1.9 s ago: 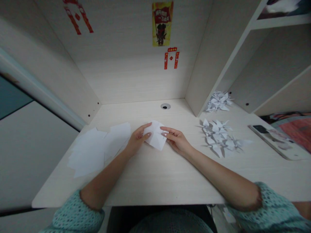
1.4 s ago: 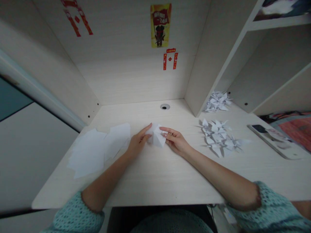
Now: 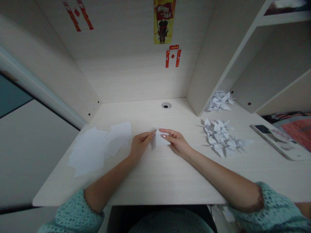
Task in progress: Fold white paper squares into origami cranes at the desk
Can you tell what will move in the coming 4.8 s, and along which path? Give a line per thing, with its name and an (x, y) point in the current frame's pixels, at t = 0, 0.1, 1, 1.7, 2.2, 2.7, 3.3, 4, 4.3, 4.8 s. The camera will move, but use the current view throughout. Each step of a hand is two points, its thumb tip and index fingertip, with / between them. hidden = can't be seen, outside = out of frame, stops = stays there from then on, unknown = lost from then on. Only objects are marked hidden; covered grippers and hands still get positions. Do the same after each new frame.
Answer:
left hand: (154, 135)/(156, 132) (154, 134)/(156, 133) (153, 134)/(154, 130) (154, 135)/(157, 131) (155, 136)/(156, 131) (152, 133)/(154, 129) (153, 135)/(155, 132) (153, 134)/(154, 134) (155, 135)/(154, 139) (162, 144)/(162, 139)
right hand: (163, 137)/(160, 131) (163, 137)/(160, 131) (164, 136)/(162, 126) (161, 140)/(161, 126) (160, 143)/(158, 130) (158, 149)/(155, 134) (156, 153)/(153, 135) (158, 143)/(160, 138) (161, 138)/(161, 140) (164, 135)/(163, 138)

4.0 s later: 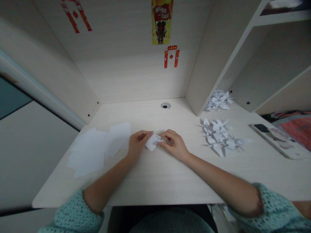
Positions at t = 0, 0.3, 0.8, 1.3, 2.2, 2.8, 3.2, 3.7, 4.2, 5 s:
white folded origami paper: (153, 142) (155, 143) (161, 143) (156, 137) (158, 139) (159, 139) (159, 140) (162, 138) stops
left hand: (152, 134)/(153, 134) (154, 135)/(153, 140) (161, 144)/(161, 139) (156, 137)/(157, 136) (159, 140)/(161, 140) (160, 142)/(161, 142) (161, 142)/(162, 143) (160, 140)/(160, 143) (158, 139)/(157, 144) (156, 139)/(155, 145)
right hand: (157, 144)/(159, 138) (160, 138)/(160, 140) (163, 135)/(162, 139) (158, 141)/(158, 134) (161, 137)/(160, 136) (161, 136)/(161, 139) (161, 137)/(163, 141) (166, 132)/(165, 138) (160, 137)/(160, 138) (164, 133)/(166, 142)

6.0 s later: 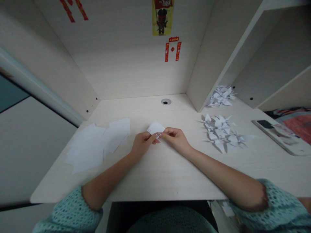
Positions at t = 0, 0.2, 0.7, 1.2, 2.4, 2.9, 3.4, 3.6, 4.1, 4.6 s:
white folded origami paper: (156, 129) (157, 130) (158, 132) (156, 129) (155, 129) (156, 129) (156, 130) (160, 138) (157, 132) (153, 130)
left hand: (158, 134)/(158, 141) (159, 135)/(159, 142) (159, 136)/(159, 144) (158, 134)/(158, 142) (156, 132)/(153, 142) (150, 128)/(155, 141) (157, 134)/(154, 140) (161, 140)/(157, 144) (156, 133)/(153, 139) (149, 126)/(150, 132)
right hand: (160, 135)/(161, 137) (160, 134)/(162, 138) (164, 133)/(164, 140) (161, 132)/(161, 137) (158, 137)/(159, 140) (159, 137)/(160, 139) (159, 135)/(162, 136) (162, 132)/(163, 127) (157, 143)/(156, 133) (157, 143)/(154, 132)

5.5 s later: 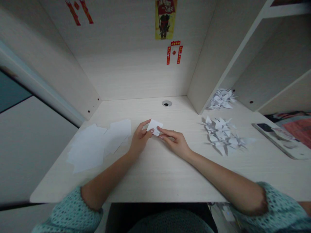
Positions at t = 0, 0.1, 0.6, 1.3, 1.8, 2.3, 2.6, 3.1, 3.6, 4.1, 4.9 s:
white folded origami paper: (155, 127) (156, 129) (156, 129) (160, 132) stops
left hand: (154, 130)/(151, 120) (153, 130)/(150, 120) (154, 131)/(152, 123) (157, 134)/(160, 130) (157, 133)/(157, 131) (156, 134)/(155, 129) (158, 135)/(155, 125) (157, 134)/(154, 127) stops
right hand: (161, 138)/(158, 128) (161, 138)/(159, 130) (161, 137)/(158, 130) (164, 132)/(163, 134) (164, 133)/(162, 135) (161, 136)/(161, 134) (163, 134)/(162, 134) stops

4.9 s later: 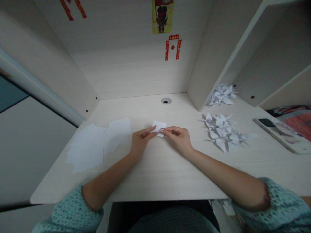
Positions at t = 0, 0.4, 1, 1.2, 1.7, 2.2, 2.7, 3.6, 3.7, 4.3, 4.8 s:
left hand: (158, 133)/(156, 126) (158, 133)/(156, 127) (157, 133)/(155, 127) (158, 133)/(156, 127) (160, 134)/(156, 124) (160, 134)/(155, 126) (158, 133)/(150, 130) (160, 135)/(157, 128) (161, 135)/(159, 132) (157, 132)/(157, 135) (159, 133)/(157, 137)
right hand: (162, 132)/(162, 131) (163, 131)/(162, 130) (163, 131)/(163, 130) (163, 131)/(163, 129) (163, 132)/(164, 128) (163, 131)/(166, 129) (162, 133)/(165, 128) (165, 131)/(170, 131) (165, 131)/(169, 132) (159, 135)/(161, 136) (163, 132)/(163, 134)

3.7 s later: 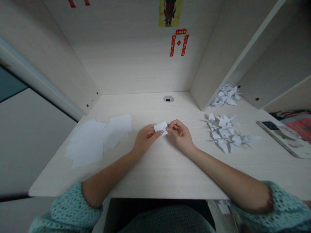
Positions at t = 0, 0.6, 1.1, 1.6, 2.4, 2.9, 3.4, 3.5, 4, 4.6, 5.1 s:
left hand: (163, 133)/(161, 130) (159, 130)/(159, 132) (160, 131)/(158, 135) (160, 130)/(158, 135) (158, 131)/(158, 120) (157, 130)/(159, 128) (157, 128)/(156, 127) stops
right hand: (167, 129)/(171, 130) (161, 133)/(162, 134) (165, 130)/(164, 132) (164, 128)/(165, 133) (163, 132)/(163, 123) (164, 132)/(163, 128) (164, 131)/(163, 128) (164, 131)/(163, 128) (164, 130)/(164, 127) stops

